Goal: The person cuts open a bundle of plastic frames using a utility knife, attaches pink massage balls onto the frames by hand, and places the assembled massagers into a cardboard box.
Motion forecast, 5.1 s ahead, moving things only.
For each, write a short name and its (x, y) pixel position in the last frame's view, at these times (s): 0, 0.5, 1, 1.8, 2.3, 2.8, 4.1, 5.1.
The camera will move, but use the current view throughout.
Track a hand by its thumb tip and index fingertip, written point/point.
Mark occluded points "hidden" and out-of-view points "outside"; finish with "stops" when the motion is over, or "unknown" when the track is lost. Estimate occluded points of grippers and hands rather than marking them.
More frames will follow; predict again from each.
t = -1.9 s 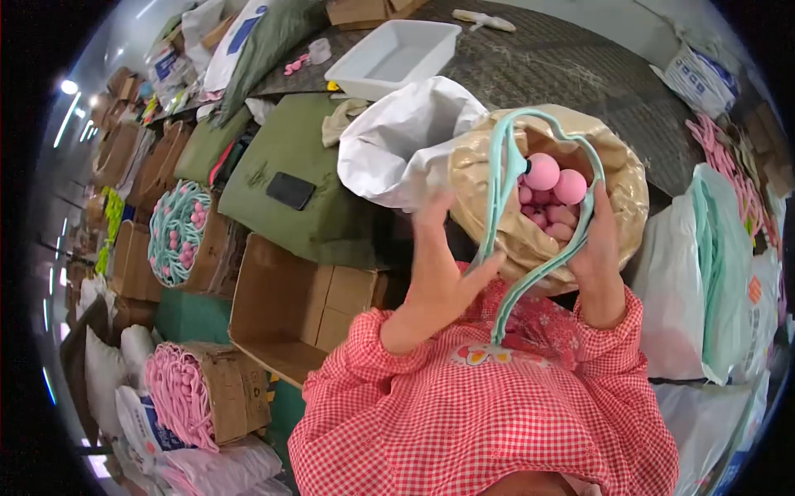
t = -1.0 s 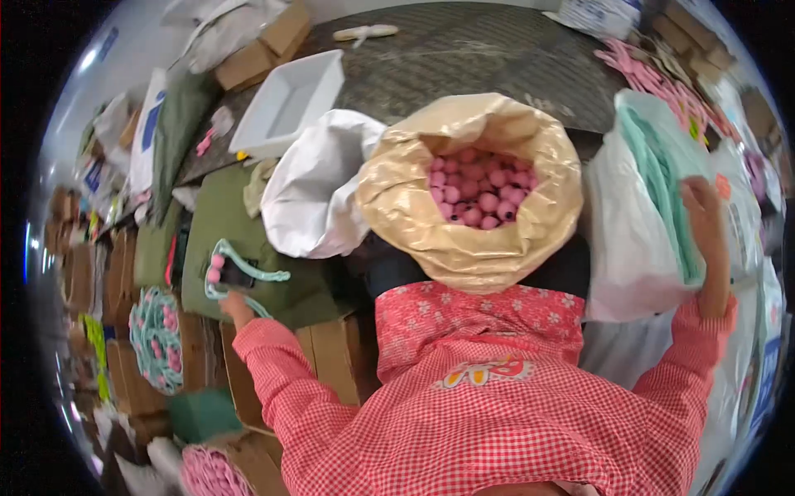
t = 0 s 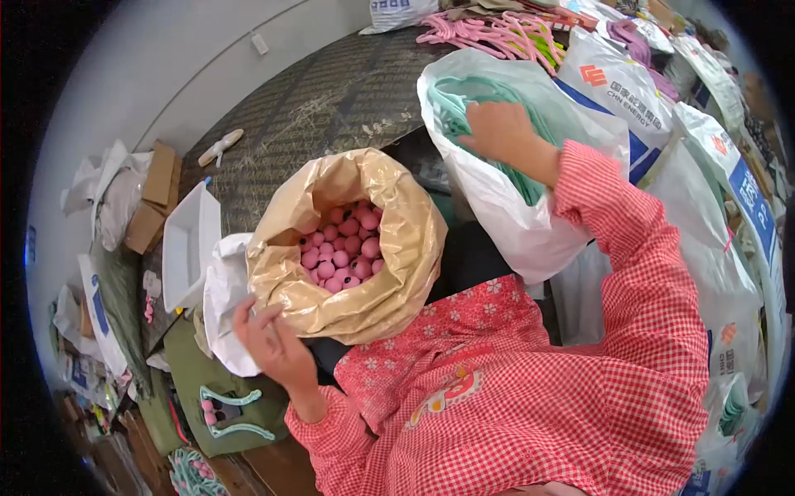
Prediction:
mint plastic massager frame: hidden (501, 89) (253, 301) (240, 320) (289, 281) (314, 295) (321, 293) (283, 302)
pink massage ball: hidden hidden hidden (305, 239) (298, 291) (321, 301) (308, 300) (271, 315)
left hand: (273, 318)/(273, 310) (302, 304)/(300, 289) (232, 335)/(244, 307) (214, 368)/(230, 348) (259, 325)/(261, 303) (281, 331)/(289, 311) (284, 321)/(304, 320) (256, 340)/(274, 334)
right hand: (468, 136)/(483, 123) (480, 30)/(492, 18) (292, 272)/(293, 260) (303, 250)/(306, 239) (296, 299)/(286, 277) (317, 298)/(309, 282) (332, 290)/(321, 281) (353, 246)/(356, 239)

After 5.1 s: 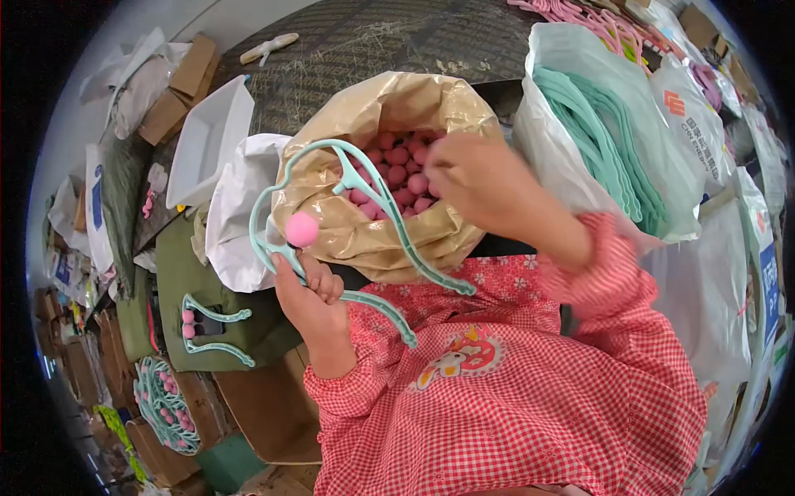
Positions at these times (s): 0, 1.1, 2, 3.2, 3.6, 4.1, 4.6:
mint plastic massager frame: (320, 217) (354, 199) (353, 212) (351, 227) (351, 239) (343, 250) (335, 281)
pink massage ball: (302, 229) (332, 198) (328, 241) hidden hidden hidden hidden
pink massage ball: hidden (380, 146) (345, 216) (361, 235) (366, 249) (363, 255) (357, 277)
left hand: (275, 256)/(300, 253) (324, 224)/(308, 215) (368, 229)/(334, 198) (379, 240)/(354, 213) (382, 256)/(363, 235) (382, 268)/(363, 239) (374, 284)/(357, 271)
right hand: (434, 172)/(437, 166) (390, 145)/(377, 146) (370, 204)/(368, 197) (386, 190)/(380, 201) (380, 201)/(380, 217) (377, 214)/(372, 216) (366, 241)/(360, 241)

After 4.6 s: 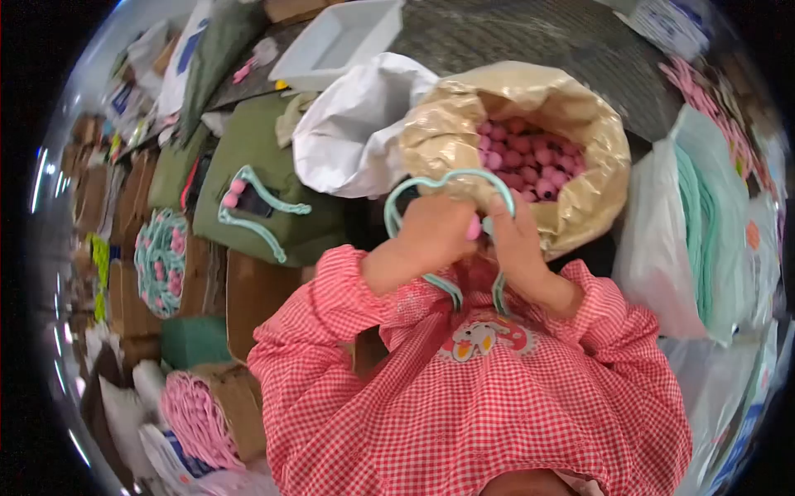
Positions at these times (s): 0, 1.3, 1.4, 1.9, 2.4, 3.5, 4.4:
mint plastic massager frame: (450, 219) (228, 180) (225, 181) (232, 193) stops
pink massage ball: hidden (211, 180) (209, 184) (220, 195) stops
pink massage ball: (472, 227) (222, 159) (220, 164) (229, 178) stops
open brown cardboard box: (280, 310) (280, 310) (280, 310) (280, 310) (280, 310) (302, 336) (306, 341)
left hand: (474, 242)/(464, 222) (251, 214)/(252, 214) (246, 211)/(243, 211) (252, 216)/(240, 226) (317, 301)/(313, 294) (362, 371)/(364, 364) (353, 323)/(348, 318)
right hand: (496, 200)/(485, 197) (528, 185)/(525, 180) (547, 191)/(546, 186) (575, 221)/(572, 216) (504, 239)/(501, 233) (442, 271)/(442, 267) (430, 289)/(429, 287)

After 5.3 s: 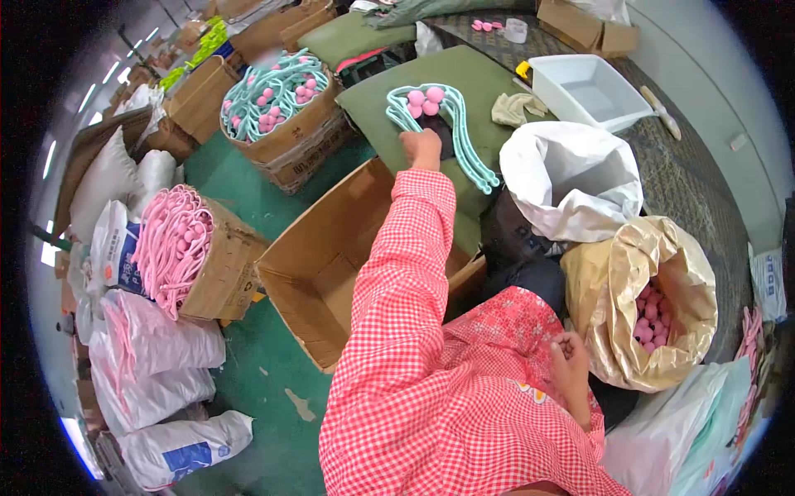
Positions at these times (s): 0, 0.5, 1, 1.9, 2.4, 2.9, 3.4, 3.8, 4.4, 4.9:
mint massager with two pink balls: (429, 114) (346, 171) (389, 227) (392, 226) (385, 246) stops
mint plastic massager frame: (430, 107) (343, 162) (386, 220) (390, 221) (384, 242) stops
pink massage ball: (416, 98) (322, 154) (376, 217) (386, 223) (397, 235) (417, 255) stops
pink massage ball: (435, 94) (348, 147) (388, 209) (394, 215) (404, 232) (421, 261) stops
open brown cardboard box: (354, 264) (354, 264) (354, 264) (354, 264) (376, 254) (399, 273) (429, 281) stops
mint plastic massager frame: hidden hidden hidden hidden hidden hidden hidden (735, 411) (667, 303) (609, 261)
left hand: (424, 133)/(412, 138) (348, 202)/(349, 206) (385, 242)/(379, 242) (401, 238)/(393, 244) (428, 287)/(430, 285) (446, 318)/(448, 306) (518, 307)/(503, 282) (557, 328)/(559, 300) (643, 307)/(648, 280) (576, 245)/(588, 250)
right hand: (553, 345)/(554, 343) (544, 351)/(545, 348) (498, 309)/(502, 301) (478, 311)/(480, 307) (490, 314)/(495, 307) (595, 398)/(598, 390) (707, 427)/(702, 434) (731, 421)/(727, 430) (626, 375)/(636, 370) (653, 301)/(651, 292)

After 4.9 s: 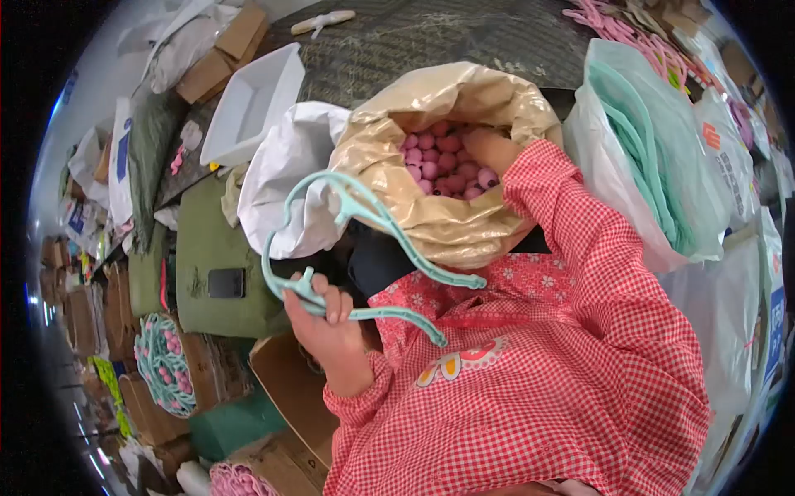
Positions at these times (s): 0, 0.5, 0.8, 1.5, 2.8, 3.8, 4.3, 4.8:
mint plastic massager frame: (325, 246) (362, 219) (384, 214) (429, 228) (424, 220) (517, 141) (542, 157) (507, 176)
pink massage ball: hidden (438, 149) (404, 205) (424, 237) (405, 225) (500, 133) (520, 154) (506, 162)
pink massage ball: hidden hidden hidden hidden hidden hidden (416, 128) (504, 185)
left hand: (284, 290)/(296, 276) (300, 255)/(319, 241) (326, 238)/(336, 210) (372, 235)/(385, 217) (359, 223)/(373, 207) (504, 144)/(510, 132) (427, 130)/(414, 115) (509, 197)/(511, 167)
right hand: (459, 146)/(451, 141) (435, 167)/(424, 143) (408, 222)/(390, 179) (425, 242)/(411, 209) (440, 289)/(438, 276) (580, 142)/(562, 147) (596, 155)/(581, 156) (548, 174)/(533, 172)

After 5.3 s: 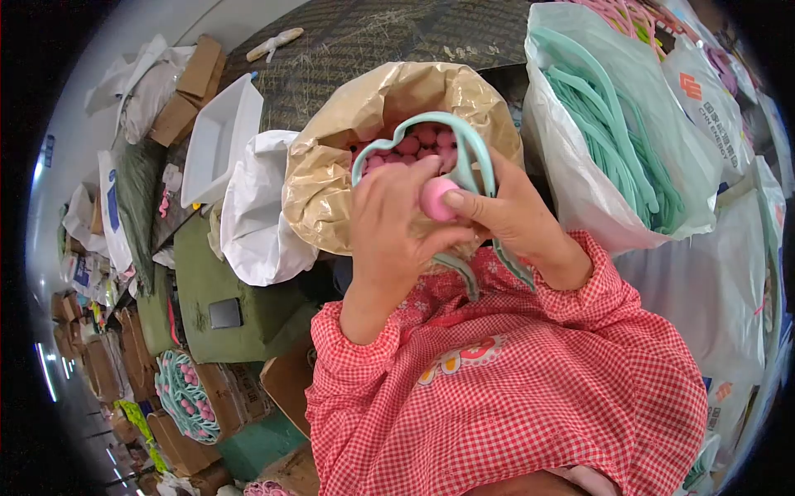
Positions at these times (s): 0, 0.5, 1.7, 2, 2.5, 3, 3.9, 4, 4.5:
mint plastic massager frame: (425, 184) (418, 189) (415, 206) (408, 215) (385, 225) (361, 212) (340, 371) (335, 360) (329, 353)
pink massage ball: (413, 181) (398, 195) hidden hidden hidden (344, 225) (352, 373) hidden hidden
pink massage ball: (440, 198) (433, 195) (420, 216) (421, 224) (411, 232) (390, 203) hidden hidden hidden
left hand: (458, 220)/(434, 174) (414, 211)/(401, 205) (437, 233)/(425, 199) (446, 243)/(432, 211) (425, 241)/(407, 216) (307, 276)/(260, 256) (336, 354)/(337, 352) (344, 343)/(343, 339) (345, 326)/(339, 321)
right hand: (446, 194)/(444, 151) (443, 193)/(444, 168) (453, 188)/(446, 194) (444, 188)/(440, 212) (429, 198)/(422, 216) (426, 163)/(411, 204) (372, 261)/(382, 284) (366, 265)/(379, 289) (360, 279)/(374, 300)

